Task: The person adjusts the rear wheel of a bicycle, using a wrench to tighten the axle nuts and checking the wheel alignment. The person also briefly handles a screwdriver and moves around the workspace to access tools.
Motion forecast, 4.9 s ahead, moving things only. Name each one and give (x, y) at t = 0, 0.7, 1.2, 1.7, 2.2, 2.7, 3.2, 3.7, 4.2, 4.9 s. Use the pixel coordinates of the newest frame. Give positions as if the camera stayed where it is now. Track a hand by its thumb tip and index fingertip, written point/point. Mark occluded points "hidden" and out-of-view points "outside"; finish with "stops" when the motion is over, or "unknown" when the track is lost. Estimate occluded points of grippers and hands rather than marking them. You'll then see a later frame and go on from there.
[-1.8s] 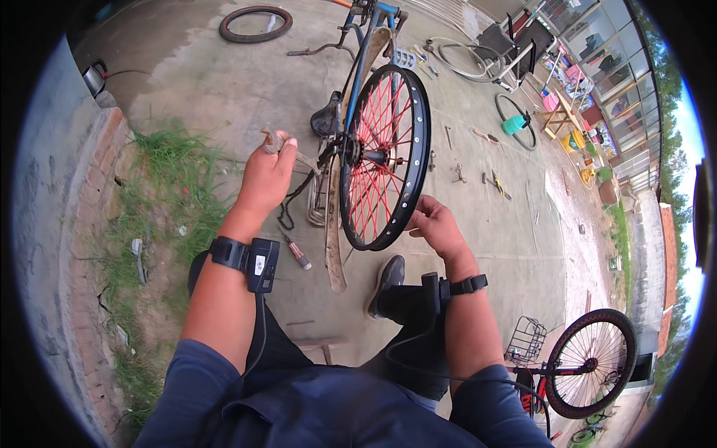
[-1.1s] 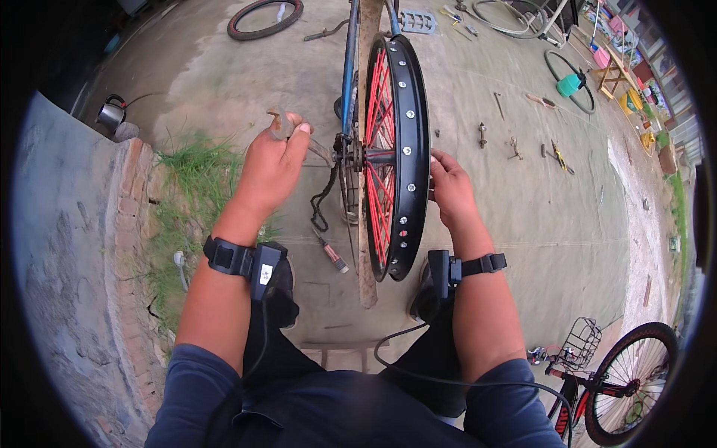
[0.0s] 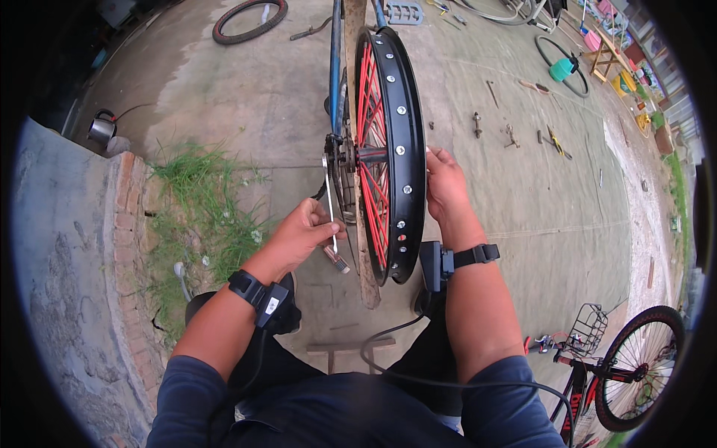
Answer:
silver open-end wrench: (330, 206) (299, 141) (281, 172) (305, 205) (307, 203) (317, 201) (314, 169) (296, 139) (307, 216) (312, 211)
left hand: (335, 224)/(332, 216) (292, 138)/(295, 134) (275, 185)/(263, 187) (308, 205)/(317, 206) (307, 187)/(319, 195) (323, 195)/(331, 201) (315, 181)/(314, 174) (290, 138)/(288, 135) (309, 201)/(320, 216) (313, 184)/(328, 203)

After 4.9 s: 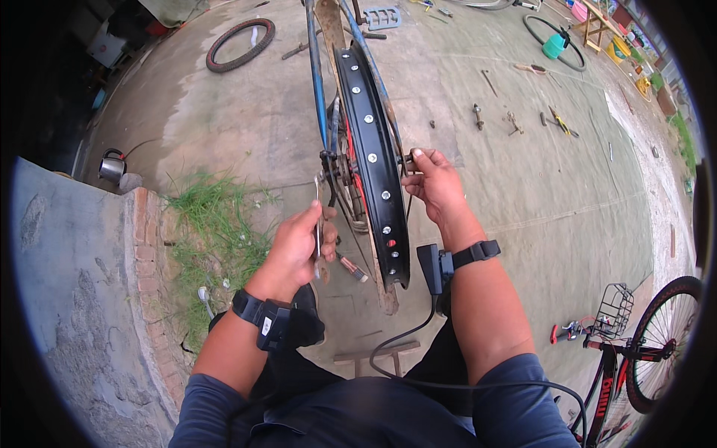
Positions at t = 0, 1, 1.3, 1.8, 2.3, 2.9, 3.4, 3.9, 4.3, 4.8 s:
silver open-end wrench: (318, 226) (318, 179) (299, 165) (322, 232) (323, 226) (331, 224) (323, 224) (324, 223) (321, 187) (326, 230)
left hand: (316, 200)/(333, 216) (320, 185)/(317, 177) (299, 174)/(301, 166) (317, 196)/(337, 213) (320, 184)/(341, 204) (334, 198)/(341, 210) (327, 206)/(329, 218) (321, 182)/(343, 203) (322, 193)/(317, 190) (326, 199)/(340, 217)

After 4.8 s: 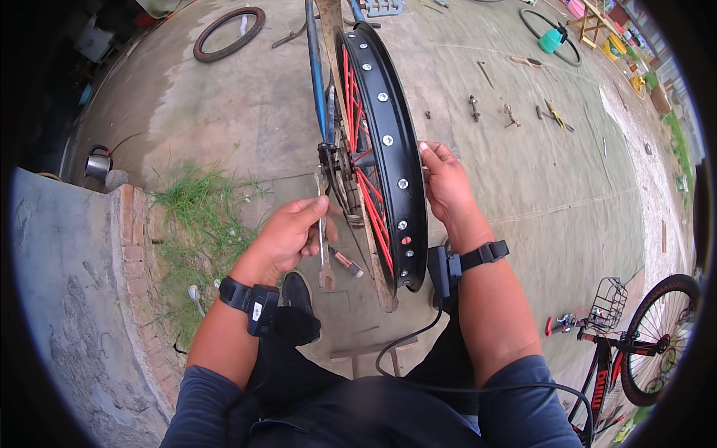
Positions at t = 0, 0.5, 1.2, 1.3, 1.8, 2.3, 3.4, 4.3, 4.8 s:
silver open-end wrench: (323, 228) (316, 228) (298, 183) (296, 200) (326, 231) (328, 222) (316, 222) (317, 219) (322, 221)
left hand: (323, 196)/(337, 214) (314, 181)/(336, 202) (305, 189)/(298, 188) (305, 193)/(301, 196) (320, 185)/(341, 208) (329, 193)/(335, 205) (316, 174)/(340, 201) (322, 203)/(321, 211) (318, 178)/(343, 200)

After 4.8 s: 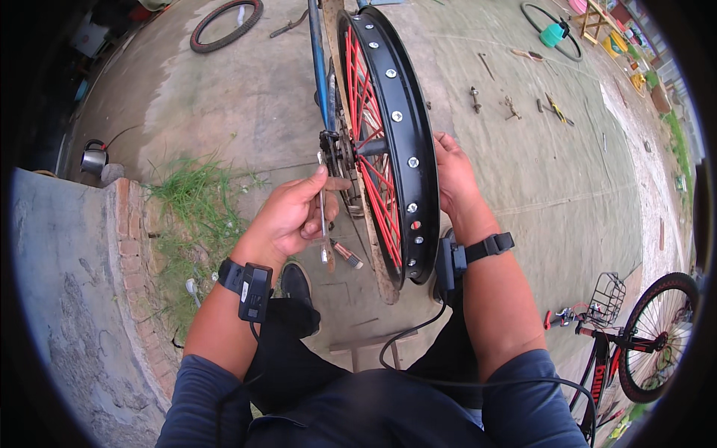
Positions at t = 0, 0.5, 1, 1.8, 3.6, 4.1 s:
silver open-end wrench: (324, 211) (318, 169) (325, 213) (225, 165) (319, 219) (309, 208)
left hand: (320, 167)/(345, 189) (320, 176)/(311, 172) (318, 177)/(333, 194) (215, 148)/(232, 146) (319, 176)/(341, 194) (313, 164)/(337, 188)
right hand: (426, 132)/(420, 135) (426, 132)/(421, 135) (429, 133)/(424, 135) (315, 345)/(328, 306) (439, 138)/(434, 134) (429, 137)/(422, 139)

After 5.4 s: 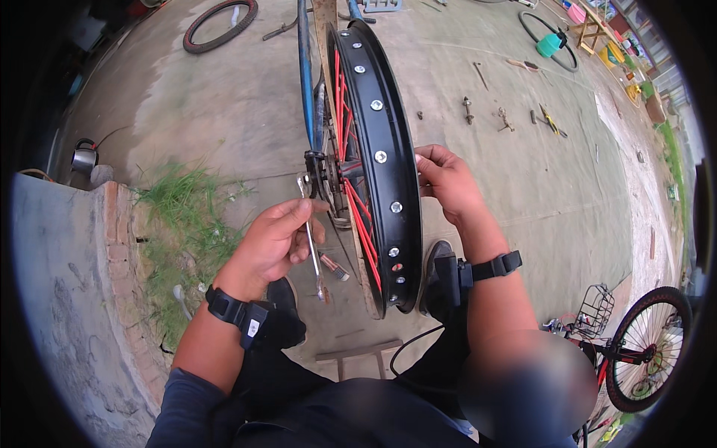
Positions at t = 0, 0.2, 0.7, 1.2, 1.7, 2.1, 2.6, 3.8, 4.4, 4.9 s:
silver open-end wrench: (310, 237) (307, 238) (314, 221) (311, 231) (312, 239) (309, 190) (311, 237) (320, 226) (314, 223) (310, 221)
left hand: (304, 199)/(324, 210) (302, 192)/(324, 209) (319, 207)/(319, 216) (313, 215)/(314, 226) (310, 199)/(327, 221) (311, 195)/(306, 194) (312, 211)/(321, 229) (326, 209)/(330, 219) (285, 206)/(287, 205) (306, 195)/(316, 210)
right hand: (413, 155)/(408, 157) (415, 156)/(410, 157) (416, 155)/(411, 157) (416, 156)/(411, 159) (417, 155)/(412, 157) (417, 155)/(411, 158) (417, 155)/(412, 158) (419, 159)/(415, 161) (396, 161)/(393, 161) (409, 162)/(404, 160)

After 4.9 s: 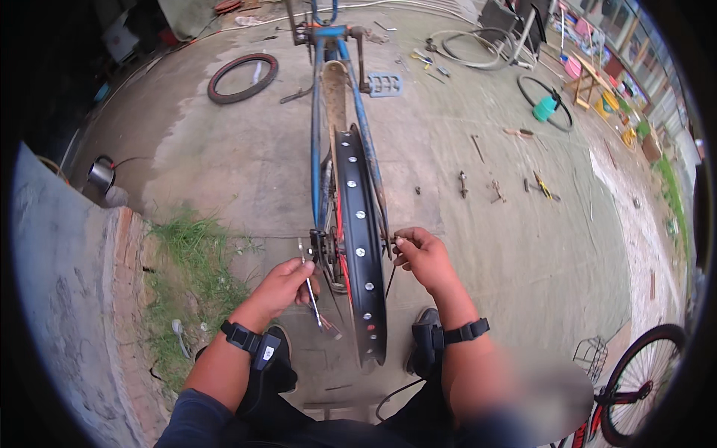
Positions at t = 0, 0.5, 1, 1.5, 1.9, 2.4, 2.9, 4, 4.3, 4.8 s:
silver open-end wrench: (309, 284) (318, 291) (288, 265) (285, 231) (302, 179) hidden hidden hidden hidden hidden
left hand: (308, 263)/(315, 275) (317, 265)/(326, 280) (280, 228)/(296, 246) (289, 194)/(303, 197) (311, 175)/(324, 184) (320, 171)/(325, 175) (323, 179)/(318, 178) (311, 177)/(312, 181) (305, 178)/(309, 182) (302, 175)/(308, 181)

